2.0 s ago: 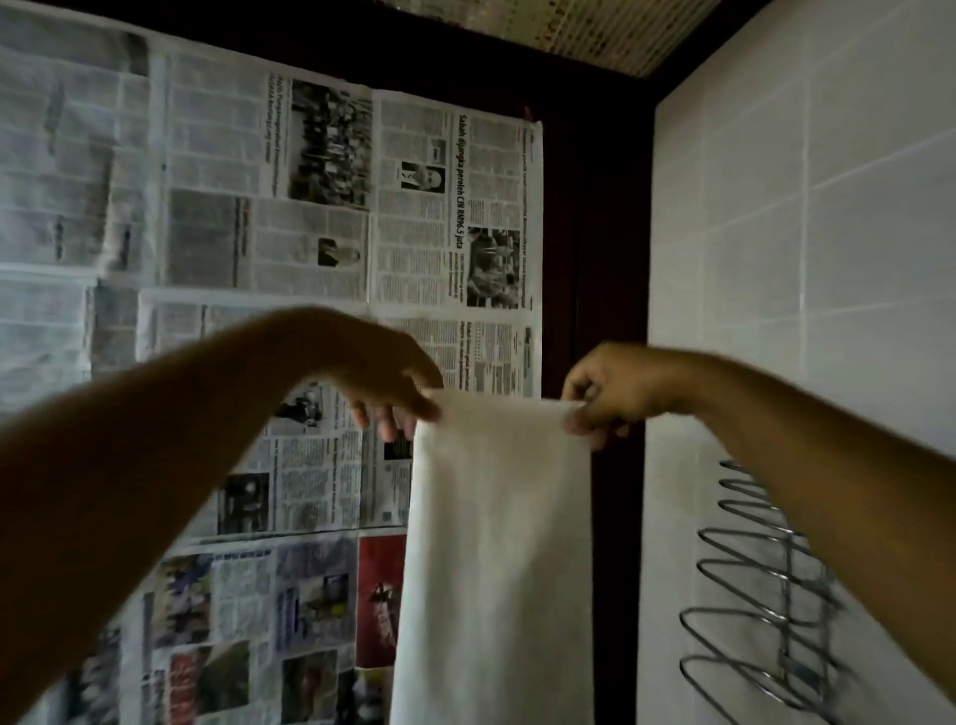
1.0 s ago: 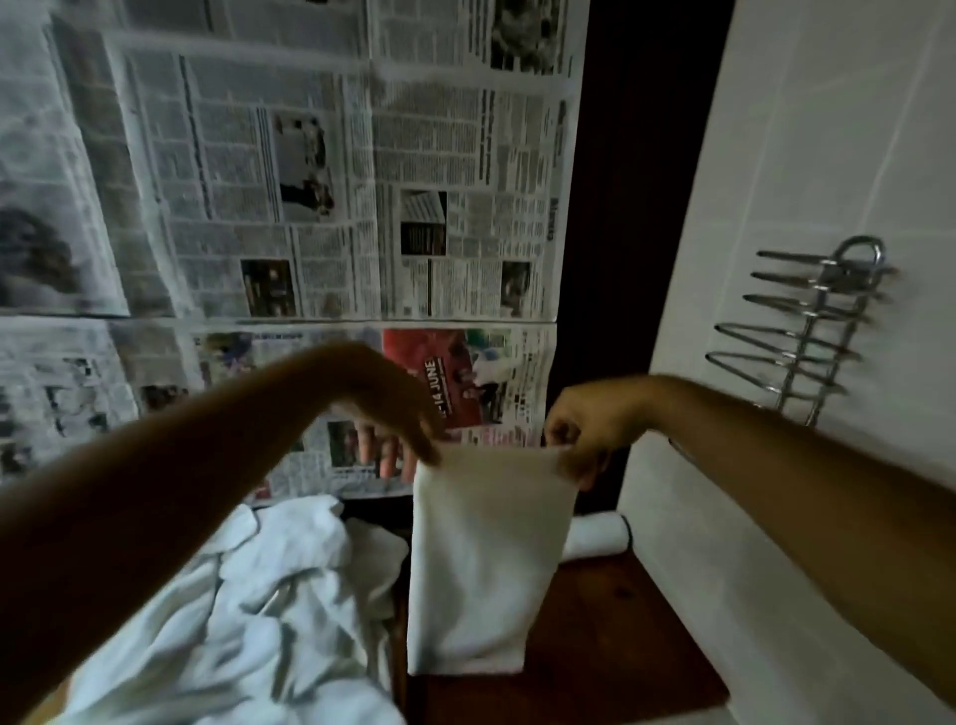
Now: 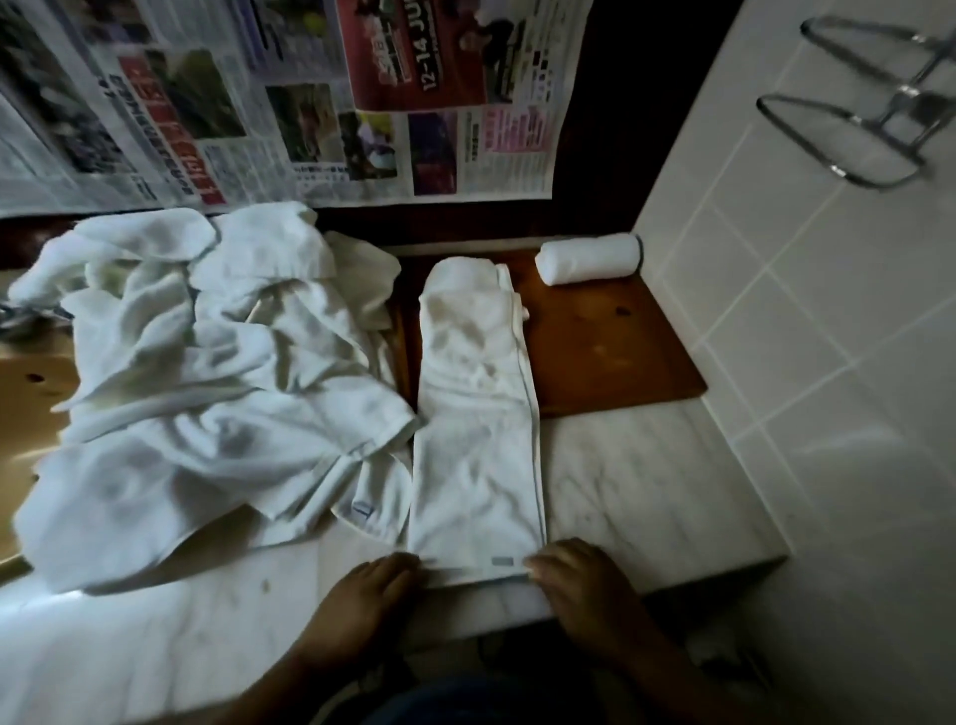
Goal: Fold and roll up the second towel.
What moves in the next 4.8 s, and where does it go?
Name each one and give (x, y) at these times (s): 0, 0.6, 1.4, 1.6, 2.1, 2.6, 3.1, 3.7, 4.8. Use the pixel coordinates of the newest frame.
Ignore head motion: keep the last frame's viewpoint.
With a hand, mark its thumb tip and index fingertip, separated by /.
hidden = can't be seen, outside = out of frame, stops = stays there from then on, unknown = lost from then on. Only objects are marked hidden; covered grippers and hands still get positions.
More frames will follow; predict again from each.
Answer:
left hand: (420, 591)/(425, 574) (416, 609)/(419, 596) (413, 567)/(411, 570) (415, 568)/(418, 565) (406, 603)/(419, 560) (426, 547)/(405, 548) (421, 557)/(423, 553) (406, 573)/(428, 528) (429, 534)/(424, 537)
right hand: (532, 575)/(525, 568) (522, 585)/(511, 578) (504, 572)/(529, 574) (517, 586)/(504, 579) (516, 568)/(504, 553) (521, 552)/(515, 548) (508, 558)/(501, 541) (511, 563)/(501, 537) (502, 523)/(528, 554)

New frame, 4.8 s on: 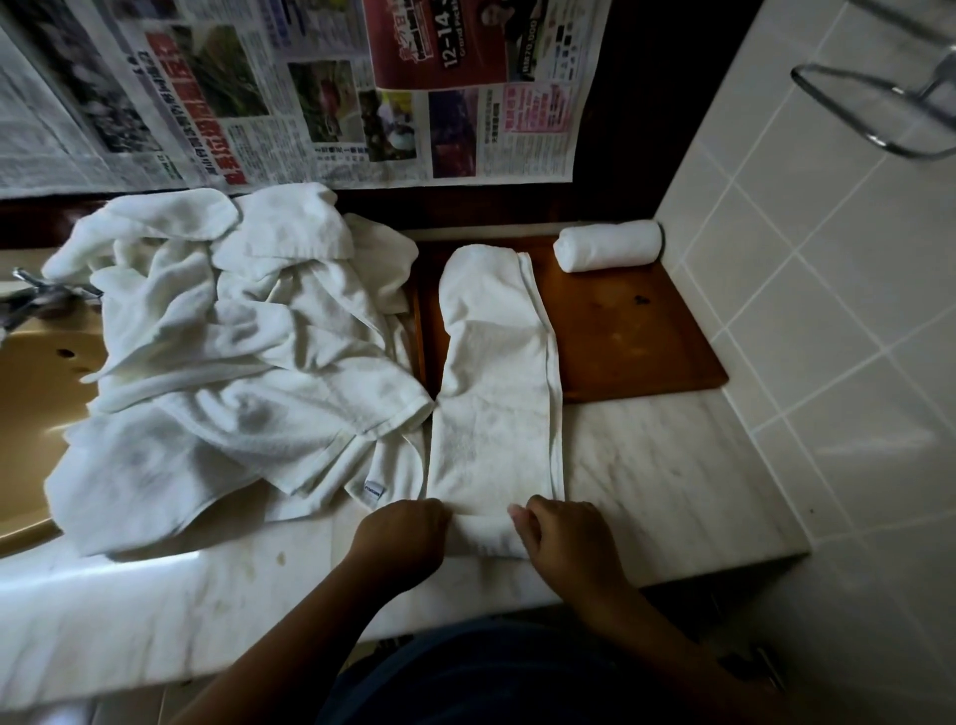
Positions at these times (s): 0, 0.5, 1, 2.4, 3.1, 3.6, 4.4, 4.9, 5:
white hand towel: (497, 407) (498, 414) (495, 412) (494, 396) (496, 388) (494, 383) (497, 397) stops
left hand: (442, 512)/(437, 515) (452, 566)/(449, 532) (443, 563)/(445, 520) (462, 490)/(446, 500) (456, 502)/(443, 481) (448, 458)/(438, 461) (467, 466)/(450, 477) (457, 502)/(441, 471) (466, 487)/(447, 465)
right hand: (515, 503)/(541, 535) (544, 519)/(543, 522) (523, 572)/(521, 529) (518, 511)/(530, 503) (518, 464)/(530, 487) (505, 501)/(508, 468) (509, 521)/(520, 475) (511, 487)/(521, 471) (512, 476)/(521, 471)

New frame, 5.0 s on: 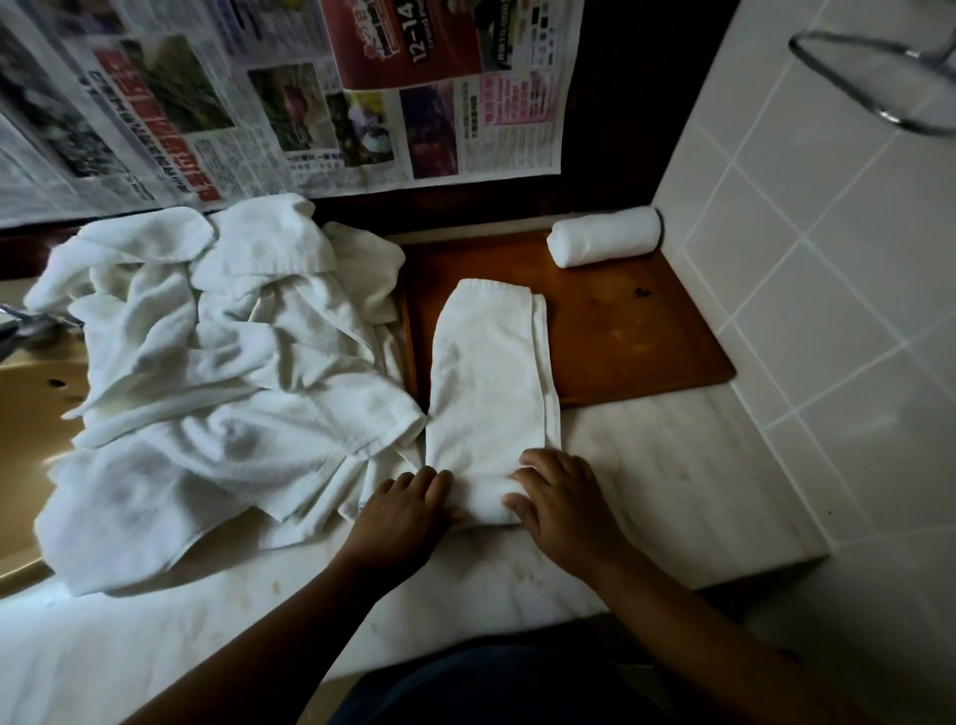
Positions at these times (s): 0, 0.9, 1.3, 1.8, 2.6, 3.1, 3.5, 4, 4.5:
white hand towel: (491, 408) (490, 400) (491, 393) (493, 416) (492, 445) (496, 464) stops
left hand: (462, 506)/(442, 482) (479, 497)/(450, 466) (480, 480)/(450, 463) (458, 525)/(433, 469) (472, 560)/(428, 526) (477, 594)/(447, 540) (488, 576)/(450, 525) (473, 583)/(449, 517) (474, 585)/(456, 494)
right hand: (509, 492)/(520, 485) (515, 433)/(524, 453) (510, 442)/(513, 448) (505, 514)/(519, 481) (523, 505)/(530, 522) (513, 504)/(529, 534) (523, 586)/(505, 516) (518, 554)/(510, 509) (522, 553)/(514, 501)

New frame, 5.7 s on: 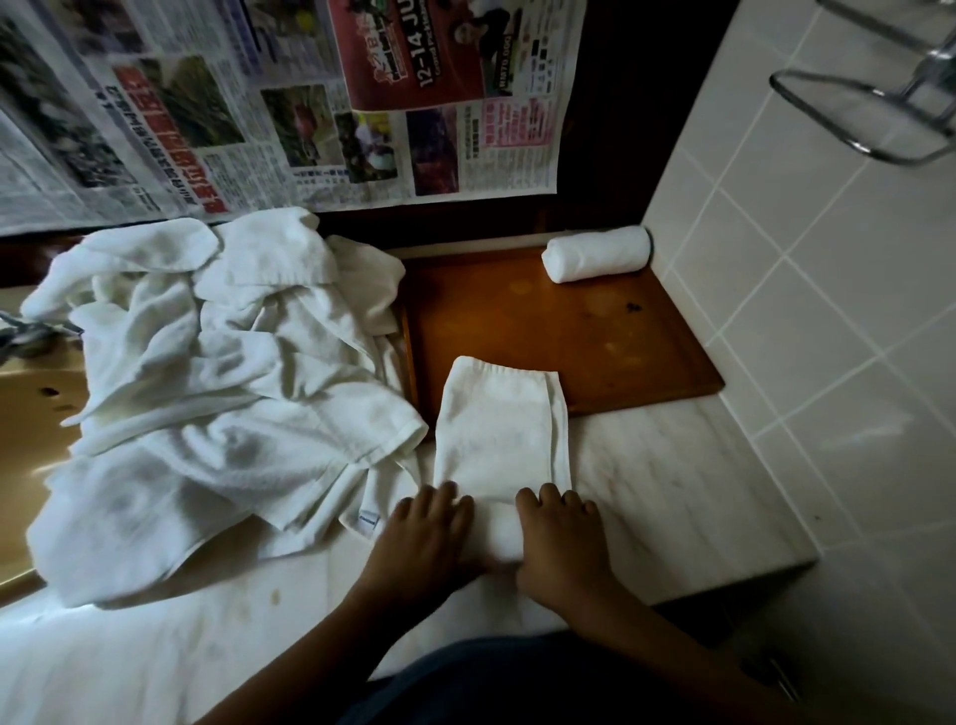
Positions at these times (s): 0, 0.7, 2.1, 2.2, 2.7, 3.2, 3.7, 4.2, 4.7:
white hand towel: (499, 471) (501, 475) (491, 525) (494, 526) (493, 536) (498, 526) (507, 524) (507, 516) (506, 515)
left hand: (495, 562)/(455, 504) (485, 602)/(460, 522) (436, 494)/(446, 472) (436, 488)/(446, 452) (445, 482)/(440, 464) (501, 597)/(473, 528) (483, 630)/(469, 535) (486, 573)/(477, 498) (484, 560)/(477, 490)
right hand: (524, 554)/(524, 506) (517, 556)/(516, 505) (527, 577)/(512, 516) (526, 577)/(514, 515) (531, 578)/(518, 539) (535, 573)/(530, 519) (532, 567)/(522, 512) (528, 570)/(520, 506) (513, 566)/(518, 491)

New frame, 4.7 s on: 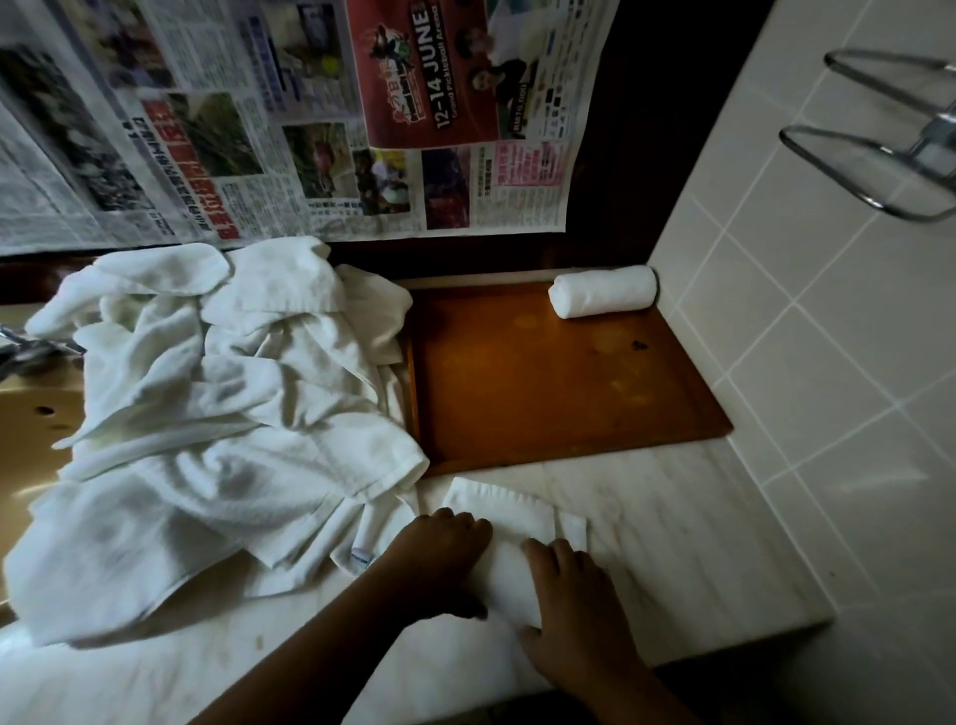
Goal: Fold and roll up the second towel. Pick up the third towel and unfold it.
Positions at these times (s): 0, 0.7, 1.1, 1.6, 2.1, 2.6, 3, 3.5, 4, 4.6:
white hand towel: (508, 561) (500, 527) (480, 525) (460, 499) (542, 380) (601, 319) stops
white hand towel: (214, 505) (214, 505) (214, 505) (214, 505) (214, 505) (214, 505) (214, 505) (214, 505) (251, 498) (228, 499)
left hand: (483, 608)/(478, 530) (492, 549)/(447, 454) (489, 508)/(477, 540) (478, 440)/(470, 439) (536, 331)/(506, 322) (579, 312)/(559, 332) (564, 341)/(538, 331) (288, 600)/(291, 578) (191, 585)/(192, 554) (303, 557)/(268, 470)
right hand: (514, 616)/(520, 534) (485, 565)/(539, 510) (447, 558)/(507, 522) unknown

